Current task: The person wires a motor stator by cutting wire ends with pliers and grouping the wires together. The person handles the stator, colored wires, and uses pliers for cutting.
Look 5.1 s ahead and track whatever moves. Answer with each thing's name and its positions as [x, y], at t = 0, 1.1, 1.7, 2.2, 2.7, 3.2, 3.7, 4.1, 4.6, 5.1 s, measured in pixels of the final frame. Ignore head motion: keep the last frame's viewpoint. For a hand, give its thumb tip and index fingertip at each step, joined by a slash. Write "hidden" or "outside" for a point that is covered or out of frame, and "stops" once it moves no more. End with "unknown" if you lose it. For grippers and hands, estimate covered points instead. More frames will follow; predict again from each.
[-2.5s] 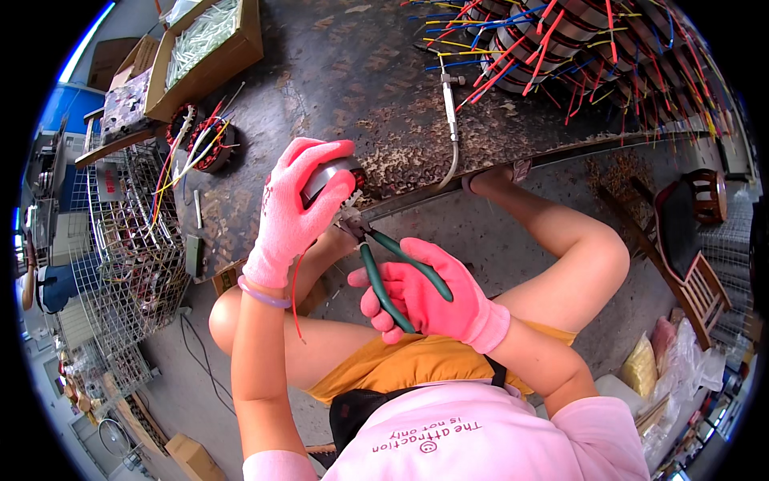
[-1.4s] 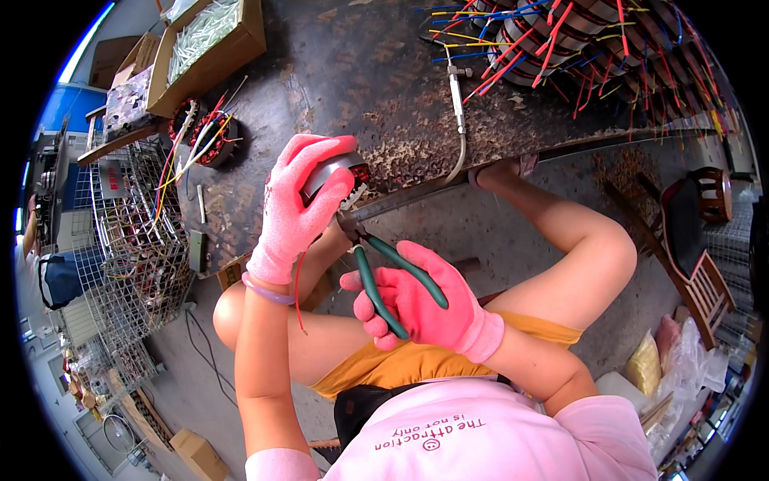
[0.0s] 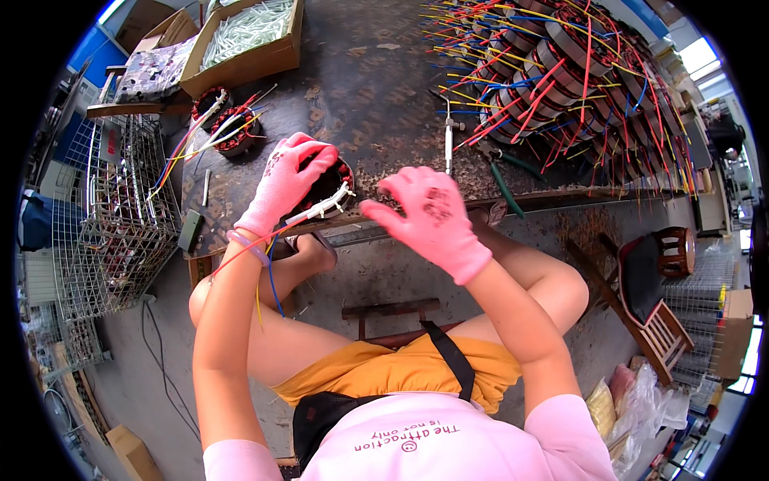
green-handled cutting pliers: [502, 171] [502, 171] [502, 171] [502, 171] [502, 171] [502, 171] [502, 171] [502, 171] [502, 171] [503, 204]
motor stator with red windings: [322, 185] [339, 188] [337, 191] [333, 188] [329, 189] [330, 189] [331, 185] [331, 187] [319, 196] [304, 195]
short white insulating sleeve: [327, 203] [343, 206] [349, 200] [271, 186] [208, 178] [207, 185] [206, 193] stops
red lead wire: [249, 247] [278, 254] [449, 198] [451, 228] [454, 232] [454, 232] [455, 163] [450, 212] [413, 160] [318, 98]
blue lead wire: [270, 271] [290, 275] [430, 217] [421, 241] [418, 245] [419, 246] [435, 182] [422, 223] [410, 178] [315, 85]
yellow lead wire: [258, 283] [287, 291] [428, 208] [420, 238] [424, 241] [426, 242] [447, 171] [433, 212] [413, 157] [300, 77]
left hand: [329, 157]/[327, 153] [337, 158]/[334, 154] [335, 160]/[333, 156] [348, 185]/[340, 189] [215, 179]/[202, 189] [253, 186]/[245, 179] [327, 232]/[343, 221] [321, 186]/[336, 160] [329, 217]/[317, 159] [335, 215]/[303, 165]
right hand: [372, 207]/[394, 194] [342, 235]/[367, 234] [362, 216]/[362, 204] [368, 225]/[368, 214] [366, 225]/[365, 215] [367, 225]/[367, 215] [365, 184]/[370, 175] [345, 230]/[335, 256] [462, 210]/[478, 200] [489, 231]/[484, 218]

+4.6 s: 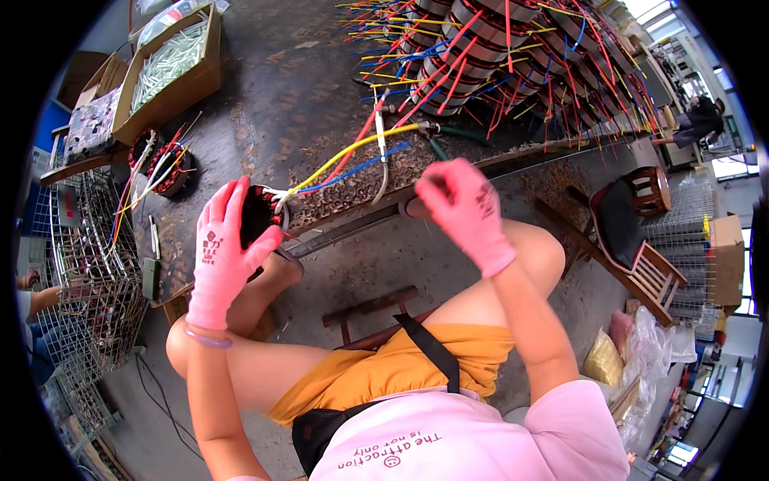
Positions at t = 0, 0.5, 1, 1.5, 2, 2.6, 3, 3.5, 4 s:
green-handled cutting pliers: [445, 137] [449, 180] [356, 260] [338, 255] [340, 253] [391, 283] [457, 146] [448, 142] [448, 142]
motor stator with red windings: [258, 214] [242, 217] [247, 220] [254, 226] [260, 230] [257, 244] [263, 206] [266, 206] [286, 204]
red lead wire: [346, 155] [236, 116] [233, 116] [288, 106] [306, 119] [309, 130] [344, 159] [340, 233] [324, 92]
blue lead wire: [346, 174] [231, 104] [229, 104] [291, 112] [306, 124] [312, 141] [337, 168] [343, 222] hidden
yellow lead wire: [345, 152] [214, 100] [209, 93] [272, 102] [294, 112] [299, 122] [346, 145] [358, 202] [373, 183]
left hand: [273, 233]/[248, 178] [276, 231]/[237, 187] [285, 229]/[238, 190] [288, 235]/[229, 186] [291, 238]/[235, 188] [286, 257]/[239, 198] [271, 237]/[271, 161] [278, 240]/[270, 166] [299, 233]/[281, 171]
right hand: [408, 196]/[424, 182] [440, 212]/[435, 199] [360, 295]/[344, 280] [338, 289]/[332, 277] [343, 284]/[335, 281] [402, 304]/[391, 285] [461, 164]/[466, 127] [327, 197]/[306, 176] [316, 140]/[309, 142]

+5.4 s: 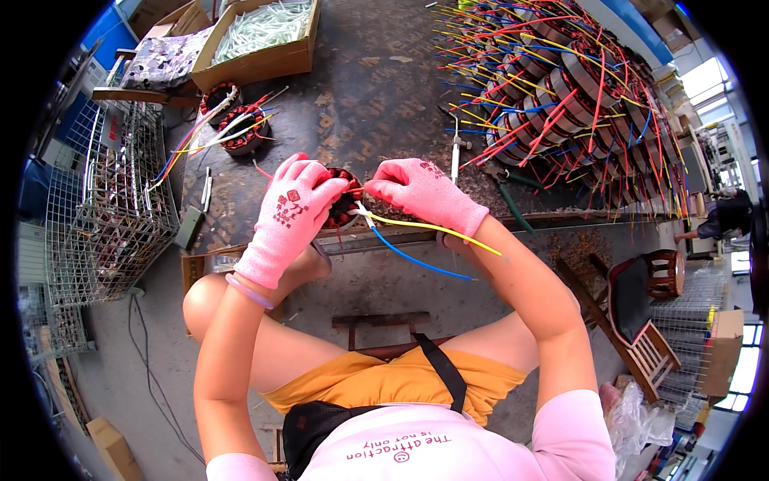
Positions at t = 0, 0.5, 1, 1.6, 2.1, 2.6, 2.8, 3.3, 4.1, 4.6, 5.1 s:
red lead wire: [348, 190] [265, 177] [269, 191] [320, 189] [362, 188] [357, 190] [366, 178] [361, 179] [351, 180] [359, 173] [357, 175]
blue lead wire: [408, 255] [410, 254] [364, 98] [250, 174] [352, 200] [347, 201] [274, 202] [300, 198] [346, 192] stops
yellow lead wire: [433, 227] [434, 223] [438, 213] [433, 230] [436, 214] [434, 218] [437, 175] [346, 94] [334, 203] [338, 197] [339, 197]
left hand: [330, 196]/[339, 185] [333, 186]/[349, 162] [341, 188]/[347, 155] [331, 201]/[341, 185] [329, 211]/[344, 187] [352, 244]/[345, 171] [364, 228]/[347, 164] [330, 205]/[350, 173] [316, 210]/[325, 195] [345, 234]/[354, 169] [341, 235]/[344, 174]
right hand: [372, 187]/[380, 191] [371, 210]/[361, 191] [354, 177]/[351, 176] [357, 203]/[359, 193] [381, 199]/[387, 203] [380, 211]/[386, 194] [366, 206]/[367, 192] [347, 190]/[352, 183] [381, 196]/[384, 193] [391, 199]/[398, 201] [390, 199]/[396, 201]

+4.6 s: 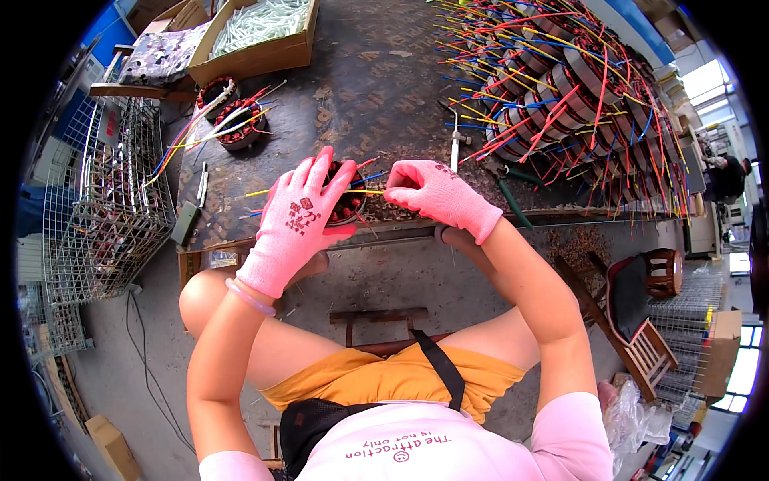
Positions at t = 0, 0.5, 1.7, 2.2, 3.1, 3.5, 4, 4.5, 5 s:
green-handled cutting pliers: [508, 185] [508, 185] [508, 185] [508, 185] [508, 185] [508, 185] [508, 185] [517, 192] [422, 261]
motor stator with red windings: [338, 194] [337, 192] [338, 192] [235, 106] stops
motor stator with red windings: [219, 97] [219, 97] [219, 97] hidden hidden [215, 102] [139, 76] [284, 188] [294, 188]
red lead wire: [358, 167] [356, 169] [354, 169] [240, 78] [238, 91] stops
blue lead wire: [353, 184] [350, 184] [347, 186] [239, 94] [226, 107] stops
yellow lead wire: [336, 191] [338, 191] [332, 193] [232, 98] [221, 112] stops
left hand: [344, 229]/[353, 163] [340, 229]/[343, 168] [348, 221]/[335, 147] [249, 133]/[225, 74] [220, 84]/[207, 66] [216, 99]/[195, 114] [133, 74]/[127, 77] [277, 183]/[258, 181] [416, 287]/[409, 272]
right hand: [390, 193]/[397, 195] [390, 193]/[395, 195] [414, 215]/[409, 216] [413, 270]/[402, 265] [458, 270]/[447, 261] [500, 222]/[531, 183] [506, 218]/[521, 183] [513, 204]/[520, 195] [440, 295]/[424, 247]

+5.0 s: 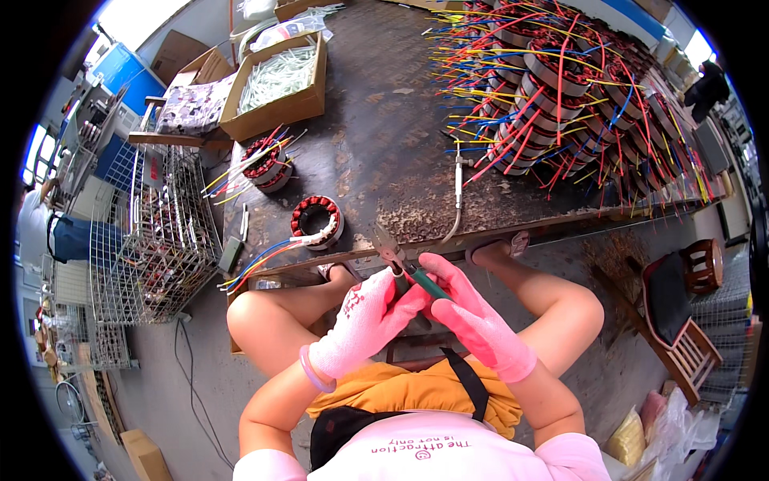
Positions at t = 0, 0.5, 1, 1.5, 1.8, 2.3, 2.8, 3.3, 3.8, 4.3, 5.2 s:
green-handled cutting pliers: [411, 272] [408, 294] [384, 289] [378, 287] [381, 288] [373, 293] [374, 293] [374, 294] [375, 287] [377, 293] [368, 294]
motor stator with red windings: [316, 222] [316, 222] [346, 229] [351, 229] [351, 232] [347, 236] [346, 239] [345, 239] [346, 242] stops
left hand: [421, 299]/[416, 287] [312, 210]/[292, 196] [350, 230]/[341, 192] [351, 227]/[345, 204] [351, 236]/[346, 208] [339, 238]/[338, 209] [340, 247]/[340, 215] [336, 248]/[338, 215] [334, 257]/[338, 220] stops
right hand: [435, 303]/[425, 263] [428, 319]/[407, 305] [395, 302]/[371, 310] [392, 293]/[363, 310] [395, 288]/[368, 311] [393, 290]/[357, 316] [402, 286]/[356, 311] [401, 287]/[353, 315] [399, 280]/[356, 309] [393, 291]/[362, 323] [391, 289]/[340, 311]

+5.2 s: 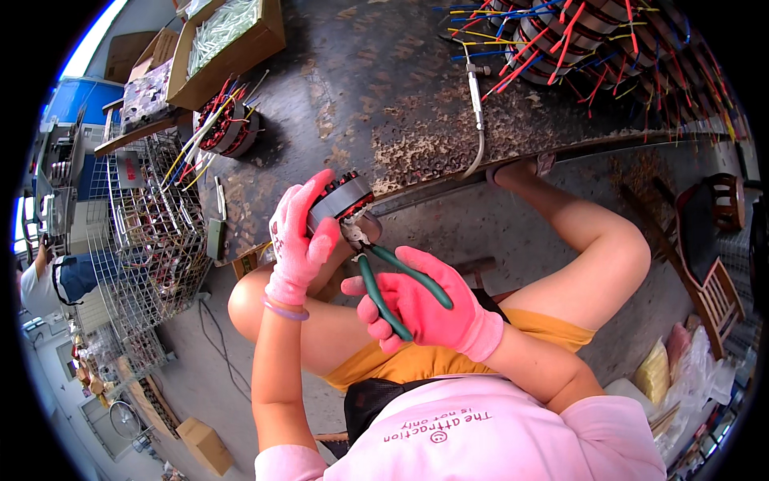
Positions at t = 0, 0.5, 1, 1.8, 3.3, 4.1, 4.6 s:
green-handled cutting pliers: [377, 265] [372, 264] [372, 266] [371, 265] [169, 185] [188, 119] [200, 123]
motor stator with red windings: [340, 202] [337, 199] [343, 207] [337, 201] [301, 174] stops
left hand: [327, 222]/[324, 174] [323, 218]/[321, 170] [332, 228]/[325, 180] [324, 224]/[321, 174] [165, 242]/[182, 238] [188, 135]/[192, 137] [178, 142]/[166, 125]
right hand: [407, 245]/[347, 284] [400, 245]/[340, 286] [398, 244]/[338, 281] [402, 245]/[340, 286] [292, 314]/[257, 227] [374, 296]/[354, 256] [377, 284]/[357, 247]

